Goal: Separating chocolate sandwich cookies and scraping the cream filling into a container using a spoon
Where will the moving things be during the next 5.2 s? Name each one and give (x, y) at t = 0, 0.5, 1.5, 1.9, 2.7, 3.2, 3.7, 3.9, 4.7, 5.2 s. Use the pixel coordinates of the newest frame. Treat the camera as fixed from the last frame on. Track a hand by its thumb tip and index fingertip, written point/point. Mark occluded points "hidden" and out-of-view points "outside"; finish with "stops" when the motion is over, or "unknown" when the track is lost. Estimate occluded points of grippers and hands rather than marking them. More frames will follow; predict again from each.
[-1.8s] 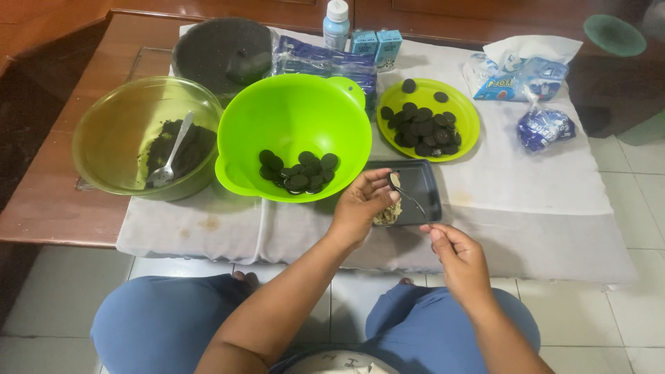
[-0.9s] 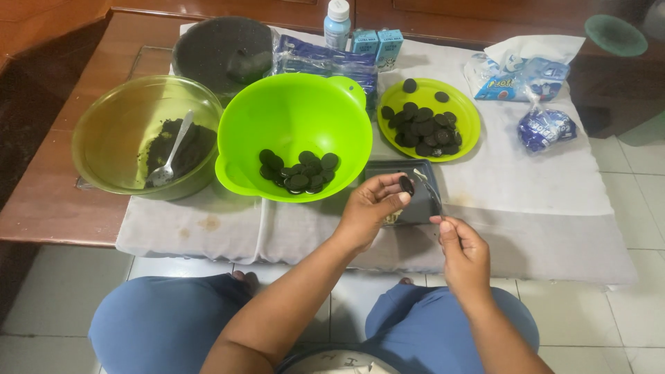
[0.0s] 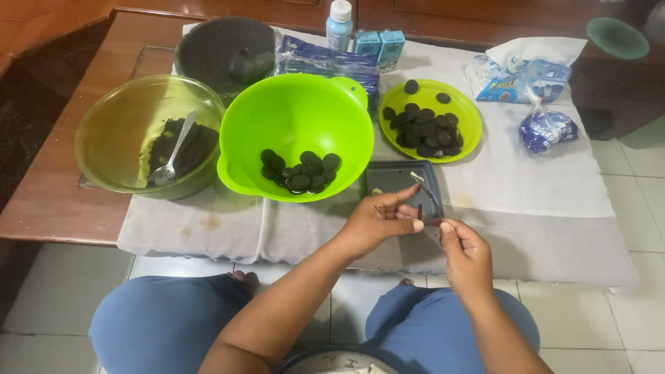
metal spoon: (435, 204) (434, 204) (485, 192) (481, 195) (468, 196) (466, 174) (442, 182) (442, 182) (486, 116) (471, 117)
chocolate sandwich cookie: hidden hidden hidden hidden hidden (435, 172) (429, 185) (428, 185) (407, 187) (397, 181)
plain chocolate cookie half: hidden hidden hidden hidden hidden hidden hidden hidden (462, 133) (461, 115)
left hand: (420, 229)/(418, 185) (416, 221)/(413, 191) (442, 125)/(430, 98) (383, 107)/(380, 94) (330, 162)/(331, 150) (436, 181)/(431, 168) (432, 189)/(426, 182) (429, 189)/(426, 181) (406, 191)/(408, 177) (398, 190)/(397, 170)
right hand: (442, 225)/(433, 223) (440, 226)/(432, 222) (487, 216)/(475, 208) (483, 219)/(468, 213) (474, 219)/(457, 213) (437, 199)/(443, 180) (430, 201)/(435, 188) (432, 201)/(434, 191) (470, 137)/(469, 140) (485, 128)/(466, 136)

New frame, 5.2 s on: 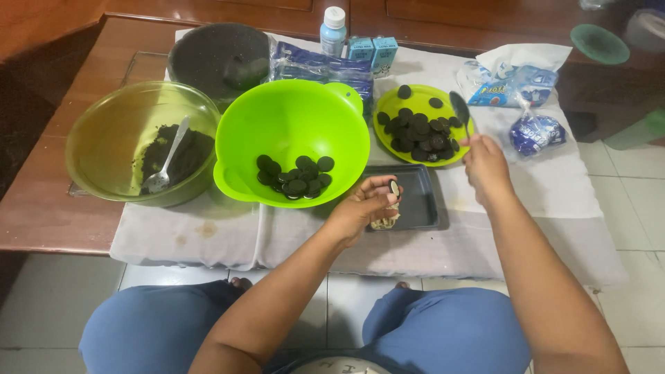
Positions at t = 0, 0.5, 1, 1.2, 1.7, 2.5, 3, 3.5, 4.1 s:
metal spoon: (465, 125) (413, 208) (414, 209) (415, 209) (428, 207) (430, 208) (438, 206) (436, 207) (488, 200)
chocolate sandwich cookie: (394, 188) (391, 185) (393, 187) (399, 191) (407, 194) (416, 203) (414, 202) (418, 210) (431, 128)
left hand: (395, 197)/(393, 177) (393, 199)/(387, 173) (397, 200)/(391, 177) (402, 204)/(397, 180) (412, 207)/(406, 181) (415, 216)/(411, 186) (411, 208)/(414, 180) (421, 227)/(419, 196) (431, 134)/(425, 121)
right hand: (479, 136)/(461, 143) (431, 235)/(418, 233) (431, 237)/(419, 235) (431, 237)/(419, 236) (436, 231)/(422, 229) (437, 231)/(425, 231) (448, 230)/(433, 228) (444, 231)/(430, 230) (489, 222)/(472, 218)

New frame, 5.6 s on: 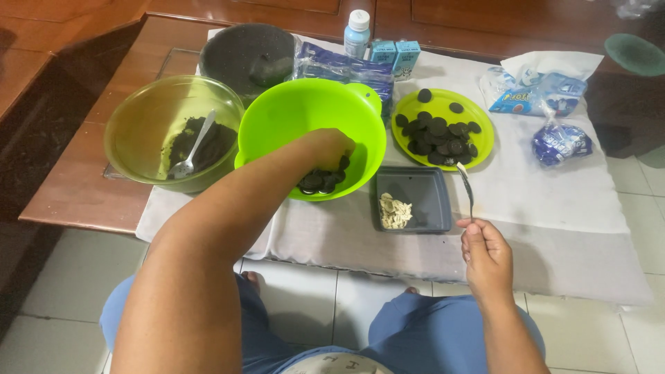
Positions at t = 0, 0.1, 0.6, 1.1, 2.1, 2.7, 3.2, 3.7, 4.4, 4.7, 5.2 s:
metal spoon: (471, 198) (471, 198) (486, 194) (496, 176) (500, 182) (545, 174) (484, 179) (456, 188) (432, 209) (438, 209) (443, 207)
chocolate sandwich cookie: (344, 162) (344, 162) (360, 137) (453, 176) (467, 183) (506, 175) (458, 190) (430, 202) (417, 190) (419, 189) (423, 191)
plain chocolate cookie half: hidden hidden hidden hidden (445, 187) (449, 120) hidden hidden hidden hidden hidden
left hand: (340, 161)/(342, 158) (336, 164)/(342, 160) (353, 143)/(355, 135) (449, 186)/(445, 164) (445, 196)/(448, 177) (452, 128)/(447, 115) (451, 202)/(457, 173) (427, 219)/(430, 192) (422, 207)/(414, 181) (423, 203)/(417, 180) (428, 209)/(421, 181)
right hand: (473, 224)/(457, 222) (473, 224)/(457, 223) (479, 214)/(464, 210) (464, 193)/(465, 184) (474, 193)/(474, 188) (512, 187)/(510, 185) (465, 198)/(467, 205) (441, 208)/(440, 214) (442, 237)/(428, 237) (445, 235)/(430, 234) (450, 232)/(435, 232)

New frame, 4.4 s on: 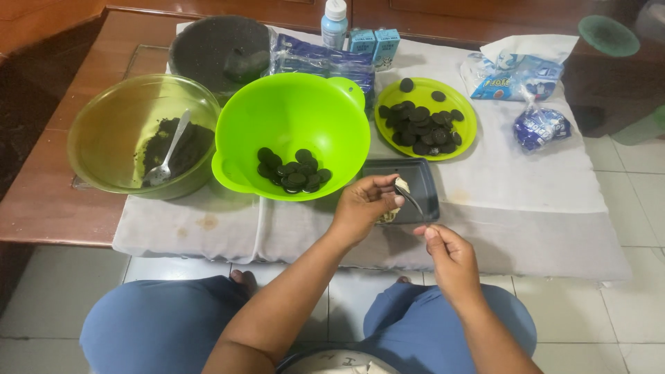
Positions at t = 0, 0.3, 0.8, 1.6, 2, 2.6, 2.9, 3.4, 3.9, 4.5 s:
metal spoon: (416, 204) (421, 203) (427, 201) (431, 201) (445, 196) (507, 196) (497, 196) (488, 196) (467, 173) (467, 166)
chocolate sandwich cookie: (399, 186) (401, 184) (406, 187) (420, 211) (429, 206) hidden hidden hidden hidden hidden
chocolate sandwich cookie: hidden hidden hidden hidden hidden hidden hidden hidden (396, 131) (433, 175)
left hand: (405, 203)/(397, 177) (407, 198)/(399, 175) (411, 204)/(403, 176) (419, 230)/(416, 187) (432, 218)/(429, 176) (441, 107)/(427, 92) (325, 141)/(320, 142) (301, 152)/(303, 151) (389, 133)/(387, 120) (428, 178)/(427, 165)
right hand: (427, 231)/(414, 231) (430, 229)/(415, 229) (435, 226)/(420, 227) (438, 223)/(426, 227) (453, 218)/(438, 221) (507, 211)/(487, 209) (495, 212)/(477, 209) (488, 212)/(467, 210) (456, 193)/(443, 190) (441, 185)/(447, 175)

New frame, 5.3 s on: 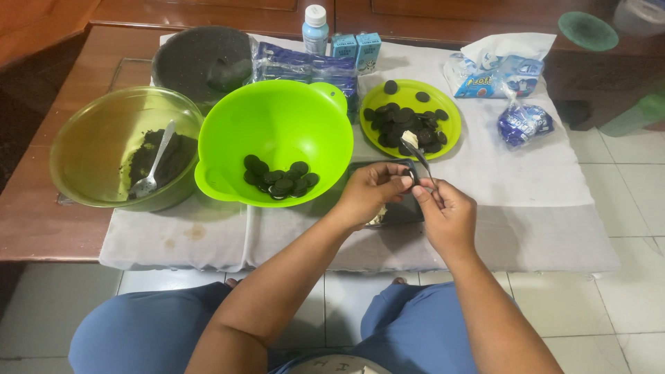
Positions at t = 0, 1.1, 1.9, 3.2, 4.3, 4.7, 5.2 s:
metal spoon: (426, 167) (494, 149) (415, 171) (407, 199) (407, 198) (416, 195) (409, 194)
chocolate sandwich cookie: (410, 177) (459, 158) (393, 186) (388, 182) (393, 205) (396, 205) (396, 198)
left hand: (411, 181)/(408, 171) (413, 104)/(398, 89) (396, 203)/(393, 172) (395, 196)/(387, 171) (399, 225)/(384, 182) (396, 219)/(392, 177) (398, 211)/(393, 193)
right hand: (416, 189)/(418, 183) (469, 165)/(467, 164) (405, 187)/(400, 193) (417, 221)/(405, 225) (417, 218)/(409, 224) (425, 213)/(412, 225) (422, 211)/(412, 223)

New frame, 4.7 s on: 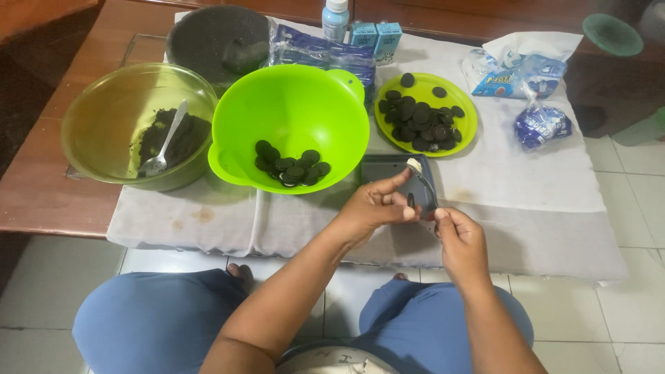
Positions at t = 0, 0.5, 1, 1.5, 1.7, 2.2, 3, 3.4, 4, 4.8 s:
metal spoon: (431, 191) (424, 190) (422, 196) (423, 204) (424, 204) (443, 198) (439, 198) (467, 184) (496, 179) (498, 181)
chocolate sandwich cookie: (410, 201) (411, 193) (408, 186) (402, 182) (401, 180) (400, 183) (402, 196) (402, 168) hidden hidden
left hand: (411, 215)/(408, 172) (412, 207)/(407, 189) (411, 194)/(407, 186) (405, 190)/(401, 187) (404, 186)/(402, 186) (400, 183)/(403, 188) (407, 199)/(406, 199) (394, 161)/(402, 167) (424, 103)/(418, 98) (407, 174)/(414, 175)
right hand: (439, 210)/(425, 221) (437, 208)/(425, 219) (434, 215)/(423, 222) (436, 221)/(426, 229) (439, 220)/(429, 229) (454, 213)/(444, 219) (450, 212)/(447, 210) (473, 203)/(464, 199) (495, 198)/(485, 193) (493, 197)/(486, 195)

